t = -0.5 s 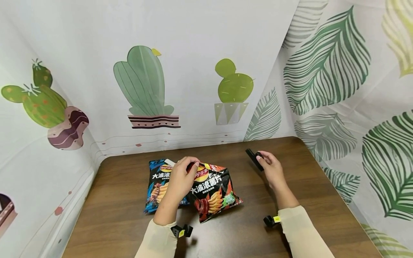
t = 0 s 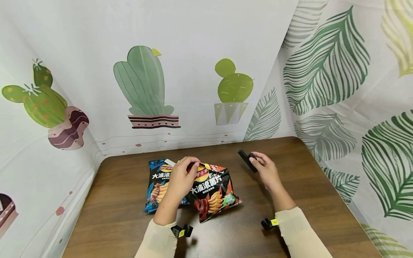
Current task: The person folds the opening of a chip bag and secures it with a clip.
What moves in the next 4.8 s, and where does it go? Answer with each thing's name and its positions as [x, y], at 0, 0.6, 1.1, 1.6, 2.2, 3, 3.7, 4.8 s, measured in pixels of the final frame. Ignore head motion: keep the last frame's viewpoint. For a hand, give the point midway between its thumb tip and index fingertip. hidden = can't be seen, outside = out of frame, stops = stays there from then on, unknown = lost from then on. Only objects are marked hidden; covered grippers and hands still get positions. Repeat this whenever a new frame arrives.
black bag clip: [248, 161] [242, 162] [237, 165] [235, 167] [233, 168] stops
right hand: [253, 156] [247, 159] [241, 162] [239, 162] [238, 163] [239, 163] [239, 165] [237, 167]

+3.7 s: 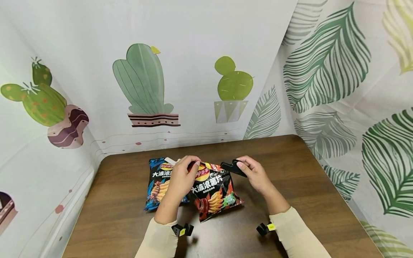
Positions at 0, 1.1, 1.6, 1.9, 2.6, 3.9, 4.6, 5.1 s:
black bag clip: [234, 168] [233, 169] [233, 171] [232, 171] [232, 171] [227, 170] [224, 169] [221, 168]
right hand: [239, 164] [237, 165] [237, 168] [236, 167] [235, 167] [230, 166] [227, 165] [225, 164]

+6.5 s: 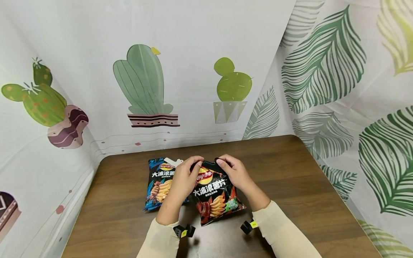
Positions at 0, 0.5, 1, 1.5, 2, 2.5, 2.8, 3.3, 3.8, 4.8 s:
black and red chip bag: [215, 193] [214, 193] [215, 193] [216, 192] [217, 190] [218, 187] [219, 184] [219, 180] stops
black bag clip: [215, 166] [215, 168] [216, 167] [219, 167] [222, 166] [225, 163] [228, 162] [230, 160] stops
left hand: [204, 161] [204, 161] [201, 161] [199, 160] [198, 158] [196, 155] [193, 155] [198, 162] [205, 171] [208, 177]
right hand: [219, 163] [219, 164] [221, 163] [225, 163] [227, 161] [230, 159] [233, 157] [237, 154] stops

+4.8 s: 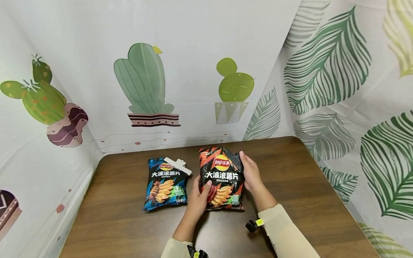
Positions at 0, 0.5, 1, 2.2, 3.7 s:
right hand: [239, 155] [239, 155] [235, 160] [236, 167] [240, 166]

